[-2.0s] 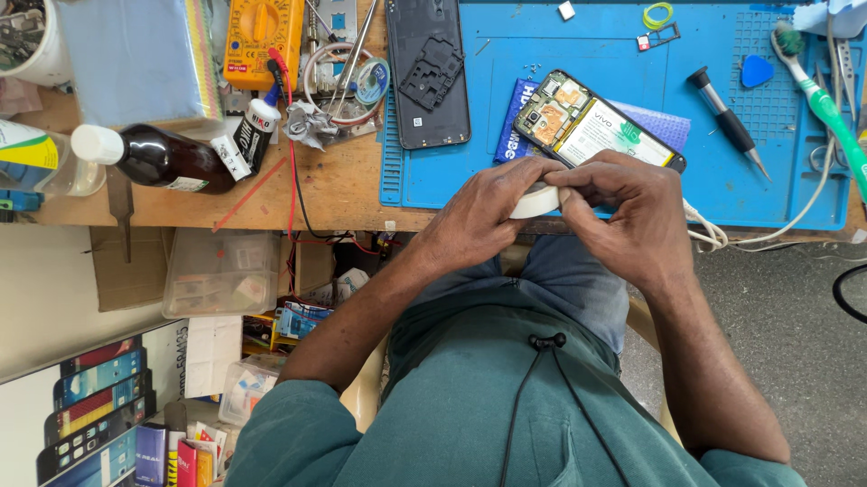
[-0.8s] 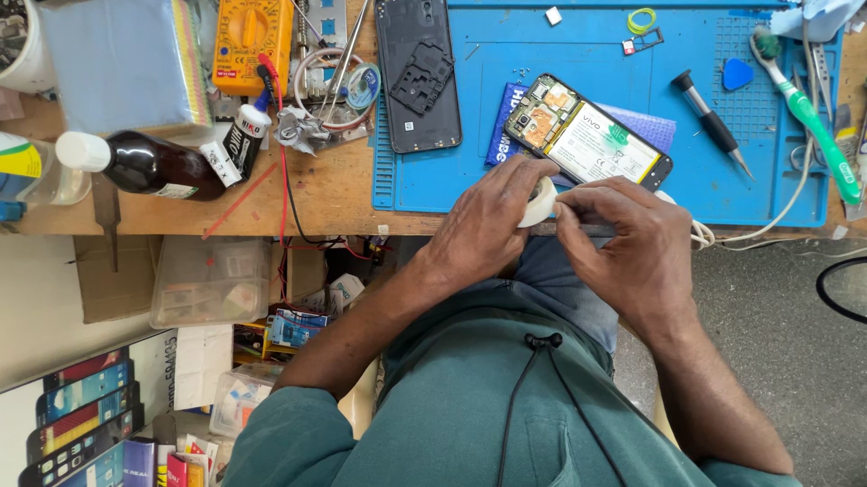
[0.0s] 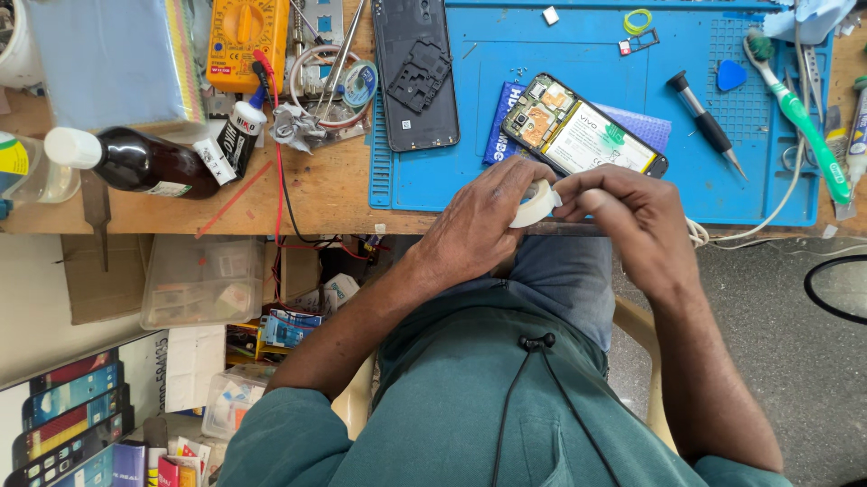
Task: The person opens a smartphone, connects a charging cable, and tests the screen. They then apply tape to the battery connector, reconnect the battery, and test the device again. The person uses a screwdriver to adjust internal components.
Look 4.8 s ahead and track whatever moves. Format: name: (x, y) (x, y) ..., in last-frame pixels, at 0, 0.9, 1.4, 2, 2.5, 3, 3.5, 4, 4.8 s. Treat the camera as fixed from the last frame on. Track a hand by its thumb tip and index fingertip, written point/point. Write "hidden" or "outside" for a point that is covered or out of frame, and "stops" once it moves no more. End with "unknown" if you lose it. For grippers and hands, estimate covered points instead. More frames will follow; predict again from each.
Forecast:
roll of clear tape: (532, 204) (528, 211) (530, 214) (544, 233) (518, 193) (525, 165) (541, 167) (521, 163) (528, 204)
small metal scissors: (801, 141) (801, 141) hidden hidden hidden (790, 134) (776, 168) (762, 201) (606, 222)
green and white toothbrush: (795, 112) (795, 112) (795, 112) (795, 112) (787, 107) (754, 112) stops
left hand: (528, 216)/(547, 177) (531, 243)/(555, 192) (540, 230)/(548, 198) (553, 265)/(568, 212) (533, 228)/(536, 160) (533, 203)/(536, 131) (552, 203)/(558, 129) (531, 198)/(534, 129) (534, 248)/(552, 166)
right hand: (578, 197)/(565, 191) (575, 201)/(571, 190) (566, 206)/(565, 201) (582, 211)/(578, 210) (806, 144)/(820, 124) (780, 157)/(789, 135) (780, 173)/(790, 149) (746, 237)/(741, 216) (618, 278)/(614, 231)

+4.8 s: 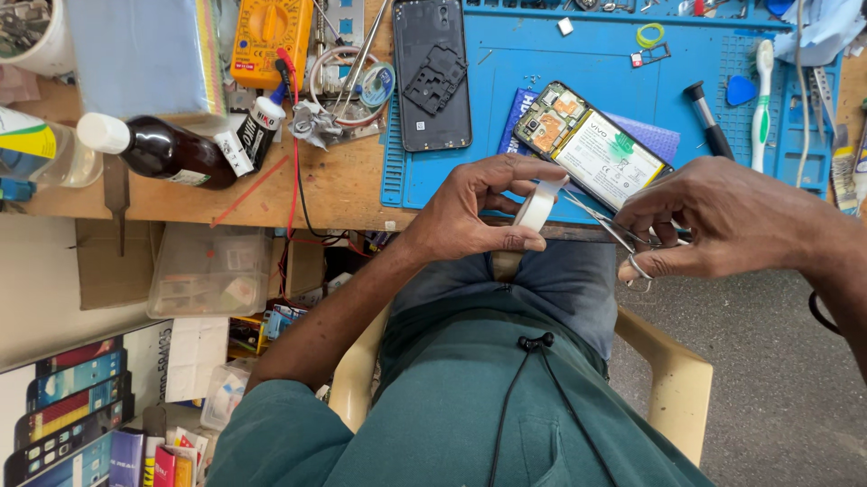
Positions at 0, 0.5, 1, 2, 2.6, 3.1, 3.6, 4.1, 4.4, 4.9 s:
roll of clear tape: (536, 208) (536, 221) (538, 224) (536, 227) (534, 228) (534, 231) (534, 234) stops
small metal scissors: (612, 230) (606, 238) (605, 238) (599, 243) (605, 246) (623, 225) (613, 220) (620, 182) (626, 173) (620, 170)
left hand: (540, 251)/(561, 173) (539, 260)/(562, 188) (541, 264)/(566, 196) (540, 266)/(565, 198) (537, 271)/(568, 170) (541, 274)/(555, 164) (546, 276)/(558, 179) (541, 279)/(559, 189) (542, 278)/(562, 213) (539, 278)/(571, 218)
right hand: (622, 285)/(620, 240) (610, 286)/(613, 242) (606, 284)/(612, 242) (602, 295)/(613, 256) (614, 293)/(623, 254) (580, 248)/(605, 215) (582, 226)/(590, 217) (585, 211)/(593, 195) stops

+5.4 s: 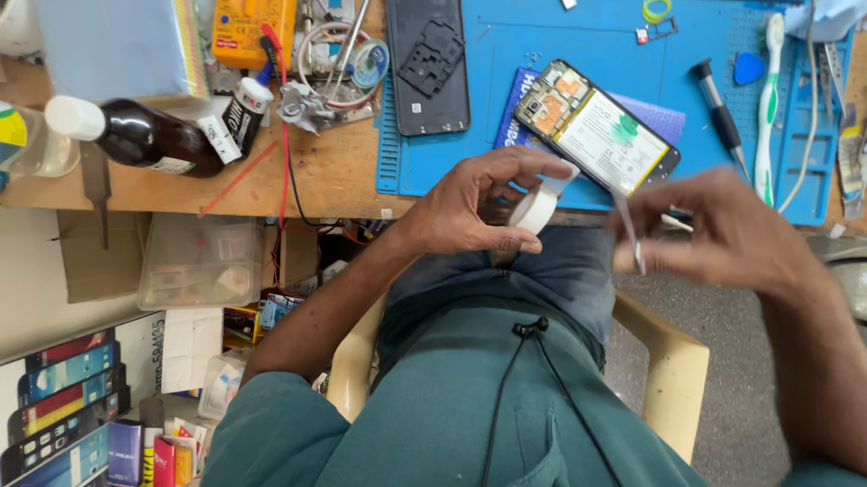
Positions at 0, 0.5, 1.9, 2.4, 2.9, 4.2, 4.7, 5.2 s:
roll of clear tape: (534, 211) (531, 221) (530, 233) (525, 232) (514, 255) (363, 56) stops
small metal scissors: (627, 227) (593, 242) (587, 240) (796, 116) (798, 127) stops
small piece of clear tape: hidden hidden (569, 197) (566, 169) (566, 196) (572, 151) (561, 142) (568, 120)
left hand: (538, 253)/(568, 174) (531, 263)/(569, 183) (528, 278)/(575, 190) (520, 272)/(565, 162) (515, 303)/(560, 193) (552, 134)/(553, 161) (557, 145)/(551, 149) (548, 118)/(532, 117)
right hand: (619, 258)/(618, 229) (597, 300)/(616, 269) (593, 293)/(593, 261) (766, 149)/(801, 134) (597, 208)/(590, 185) (595, 145)/(606, 141) (586, 176)/(602, 145) (585, 118)/(597, 120)

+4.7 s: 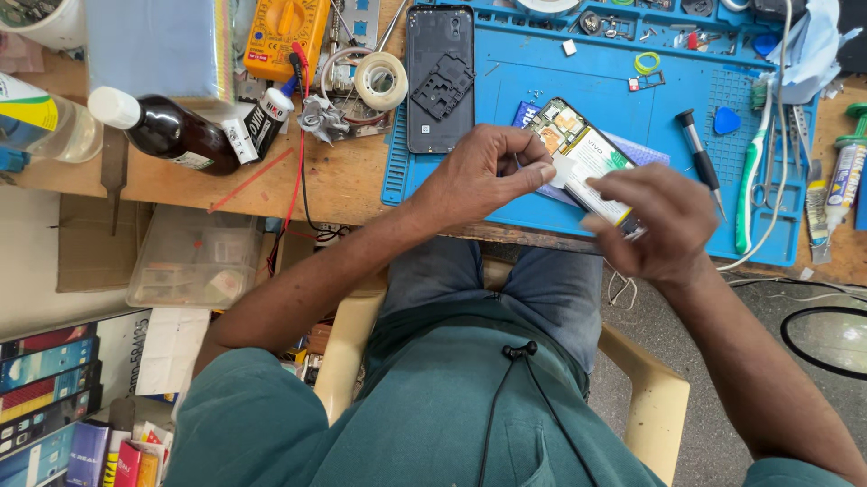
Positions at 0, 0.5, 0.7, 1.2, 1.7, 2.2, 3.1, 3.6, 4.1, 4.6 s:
small piece of clear tape: (557, 173) (565, 155) (556, 146) (560, 147) (562, 146) (561, 147) (562, 152) (561, 153) (562, 149) hidden
left hand: (553, 175)/(548, 179) (546, 151)/(532, 148) (519, 152)/(525, 132) (511, 179)/(549, 145) (508, 175)/(559, 142) (508, 177)/(551, 144) (507, 180)/(558, 147) (516, 181)/(558, 146) (513, 181)/(554, 150) (520, 169)/(558, 143)
right hand: (578, 206)/(595, 178) (581, 154)/(591, 157) (573, 143)/(588, 141) (570, 142)/(584, 143) (569, 139)/(584, 141) (569, 144)/(584, 143) (569, 143)/(583, 143) (569, 145)/(577, 139) (569, 142)/(589, 133) (613, 136)/(610, 125)

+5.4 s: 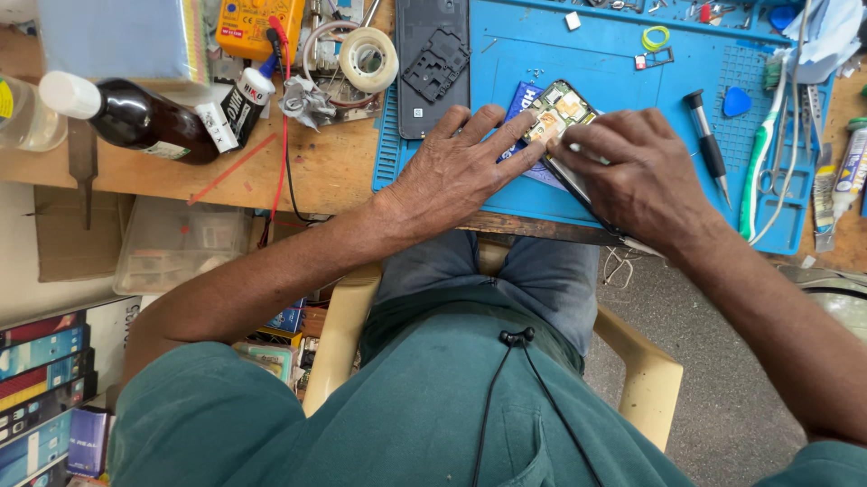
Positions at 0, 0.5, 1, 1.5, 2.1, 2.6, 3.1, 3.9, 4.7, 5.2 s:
left hand: (498, 169)/(538, 136) (493, 157)/(542, 134) (517, 157)/(545, 140) (479, 161)/(534, 135) (478, 162)/(530, 137) (476, 163)/(529, 137) (473, 161)/(533, 137) (484, 161)/(539, 131) (497, 160)/(542, 125) (537, 194)/(554, 129)
right hand: (574, 170)/(554, 148) (594, 146)/(563, 139) (607, 135)/(578, 120) (569, 126)/(566, 116) (577, 126)/(561, 115) (568, 133)/(557, 119) (565, 134)/(576, 118) (560, 154)/(563, 133) (551, 173)/(559, 125) (637, 176)/(664, 129)

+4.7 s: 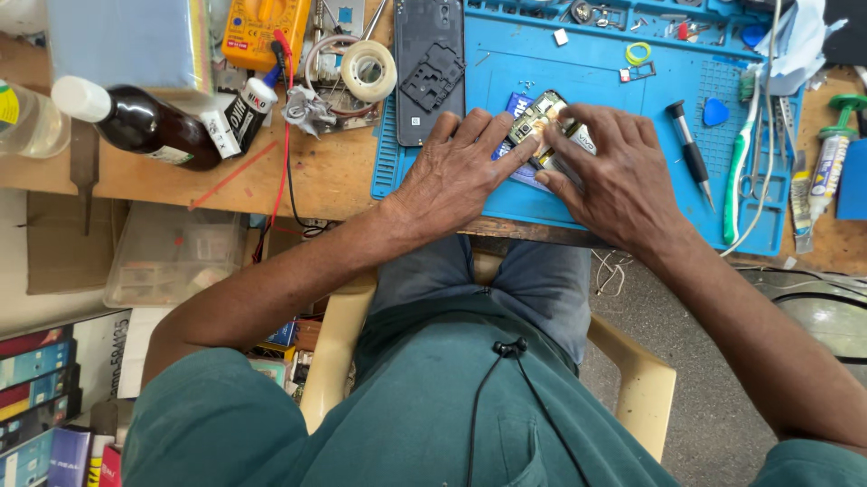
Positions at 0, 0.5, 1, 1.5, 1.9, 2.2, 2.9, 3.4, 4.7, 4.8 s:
opened smartphone: (576, 161) (576, 161) (576, 161) (576, 161) (576, 161) (576, 161) (568, 158) (612, 117) (595, 246) (590, 249)
white multi-head charging cable: (660, 250) (660, 250) (660, 250) (660, 250) (660, 250) (660, 250) hidden hidden (541, 342) (535, 346)
left hand: (492, 168)/(534, 133) (530, 200)/(546, 137) (524, 203)/(546, 136) (527, 203)/(544, 136) (520, 194)/(540, 135) (517, 194)/(535, 139) (503, 189)/(515, 127) (543, 151)/(531, 97) (561, 280)/(574, 261) (555, 282)/(566, 264)
right hand: (543, 180)/(550, 134) (625, 182)/(649, 136) (638, 192)/(672, 152) (560, 170)/(562, 135) (658, 156)/(663, 111) (658, 227)/(675, 187) (567, 219)/(591, 157) (632, 159)/(646, 147) (590, 284)/(598, 261) (582, 289)/(593, 266)

